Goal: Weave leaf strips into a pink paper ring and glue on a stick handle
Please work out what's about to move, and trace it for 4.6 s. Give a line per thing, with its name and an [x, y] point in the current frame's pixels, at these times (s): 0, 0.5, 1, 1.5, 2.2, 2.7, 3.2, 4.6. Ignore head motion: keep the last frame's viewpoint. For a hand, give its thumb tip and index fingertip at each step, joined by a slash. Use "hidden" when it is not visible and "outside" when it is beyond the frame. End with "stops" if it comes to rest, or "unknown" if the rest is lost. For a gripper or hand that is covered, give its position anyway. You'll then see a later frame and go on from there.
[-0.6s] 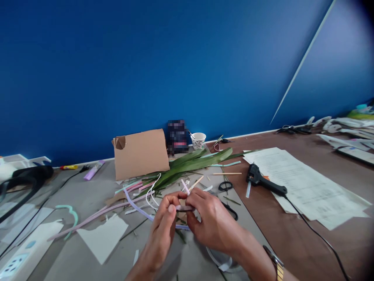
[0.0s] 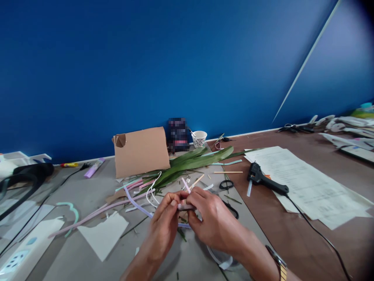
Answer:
green leaf disc with pink paper ring: [184, 208] [185, 209] [184, 209] [184, 216] [177, 230] [175, 230] [174, 229] [172, 234]
left hand: [178, 199]/[182, 208] [180, 199]/[181, 206] [183, 201]/[185, 202] [184, 205]/[189, 201] [183, 213]/[193, 201] [182, 212]/[192, 205] [181, 211]/[188, 209] [170, 201]/[189, 220]
right hand: [193, 210]/[186, 211] [192, 209]/[186, 210] [194, 211]/[186, 212] [196, 211]/[191, 218] [193, 222]/[187, 229] [192, 221]/[173, 209] [186, 215]/[180, 218] [183, 222]/[180, 232]

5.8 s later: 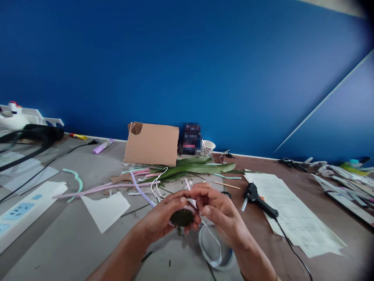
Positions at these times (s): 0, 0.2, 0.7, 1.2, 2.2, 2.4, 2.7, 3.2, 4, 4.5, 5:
thin wooden stick: [227, 185] [227, 185] [227, 185] [227, 185] [227, 185] [227, 185] hidden hidden [192, 203] [193, 207] [192, 206]
left hand: [188, 197]/[198, 200] [187, 196]/[197, 197] [185, 196]/[197, 197] [184, 195]/[197, 199] [194, 197]/[197, 205] [193, 197]/[197, 205] [191, 198]/[197, 200] [188, 193]/[195, 197] [192, 196]/[197, 202] [192, 203]/[195, 209] [192, 200]/[198, 210]
right hand: [203, 208]/[190, 197] [197, 211]/[191, 199] [194, 213]/[185, 206] [192, 210]/[183, 210] [194, 211]/[190, 213] [195, 209]/[191, 210] [210, 187]/[205, 185] [230, 184]/[229, 189] [205, 193]/[194, 202] [204, 194]/[199, 202] [196, 197]/[199, 203]

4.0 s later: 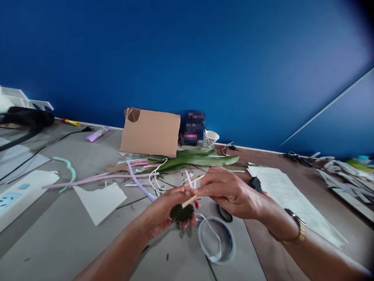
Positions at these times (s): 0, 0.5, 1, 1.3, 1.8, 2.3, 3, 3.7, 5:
green leaf disc with pink paper ring: [182, 212] [184, 214] [184, 216] [184, 216] [184, 215] [185, 214] [186, 216] [180, 200] [182, 208]
thin wooden stick: [192, 199] [193, 203] [192, 202] [192, 201] [192, 200] [193, 199] [193, 199] [222, 197] [236, 197]
left hand: [193, 192]/[197, 198] [192, 199]/[195, 204] [192, 195]/[199, 206] [193, 194]/[199, 205] [192, 191]/[199, 205] [191, 190]/[198, 204] [192, 191]/[198, 205] [181, 179]/[190, 185] [185, 184]/[195, 190]
right hand: [208, 190]/[195, 199] [207, 190]/[201, 198] [197, 193]/[200, 199] [196, 193]/[202, 197] [193, 191]/[202, 196] [198, 190]/[203, 196] [196, 190]/[199, 192] [223, 194]/[218, 197] [190, 199]/[181, 194]

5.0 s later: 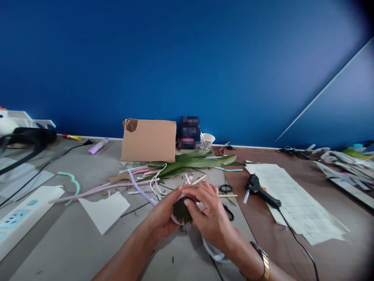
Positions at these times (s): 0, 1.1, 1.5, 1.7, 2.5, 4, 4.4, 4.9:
green leaf disc with pink paper ring: [182, 210] [191, 200] [192, 202] [191, 201] [193, 195] [194, 210] [190, 203] [184, 187]
left hand: [184, 186]/[194, 192] [185, 188]/[186, 184] [186, 193]/[189, 191] [185, 192]/[187, 192] [184, 186]/[186, 186] [196, 204]/[193, 196] [190, 194]/[184, 184] [182, 183]/[173, 175]
right hand: [190, 200]/[181, 196] [197, 191]/[192, 190] [196, 191]/[191, 189] [195, 190]/[195, 181] [199, 186]/[202, 177] [197, 202]/[189, 180] [195, 195]/[194, 172] [190, 189]/[189, 191]

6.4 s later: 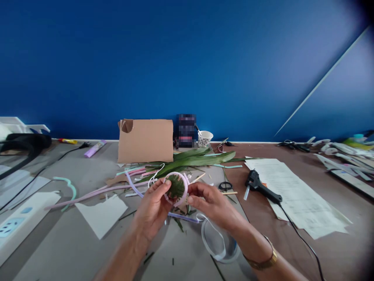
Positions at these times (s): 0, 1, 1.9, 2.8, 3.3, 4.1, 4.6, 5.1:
green leaf disc with pink paper ring: [175, 188] [181, 188] [186, 185] [186, 185] [187, 184] [188, 185] [187, 184] [186, 182]
left hand: [175, 180]/[171, 183] [179, 184]/[178, 187] [180, 187]/[176, 190] [183, 191]/[178, 190] [185, 193]/[179, 195] [188, 192]/[178, 194] [187, 191]/[178, 193] [185, 189]/[175, 192]
right hand: [187, 198]/[184, 196] [186, 193]/[186, 194] [192, 189]/[192, 191] [192, 189]/[191, 183] [193, 188]/[193, 186] [194, 191]/[193, 187] [195, 195]/[191, 188] [194, 193]/[194, 195]

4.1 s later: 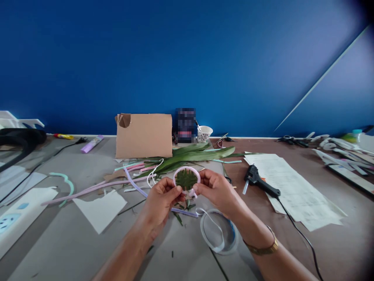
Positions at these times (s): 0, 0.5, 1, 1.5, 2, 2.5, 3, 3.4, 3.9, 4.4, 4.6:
green leaf disc with pink paper ring: [187, 180] [186, 179] [185, 177] [183, 175] [182, 174] [178, 173] [180, 173] stops
left hand: [187, 187]/[177, 189] [186, 186]/[177, 188] [184, 184]/[174, 187] [184, 182]/[174, 186] stops
right hand: [194, 186]/[192, 182] [194, 190]/[190, 183] [194, 188]/[193, 190] [190, 187]/[193, 187] [187, 185]/[193, 186] [185, 182]/[189, 183] [184, 184]/[189, 183] [186, 182]/[191, 184] [195, 174]/[194, 183] [195, 183]/[194, 184] [193, 184]/[195, 186]

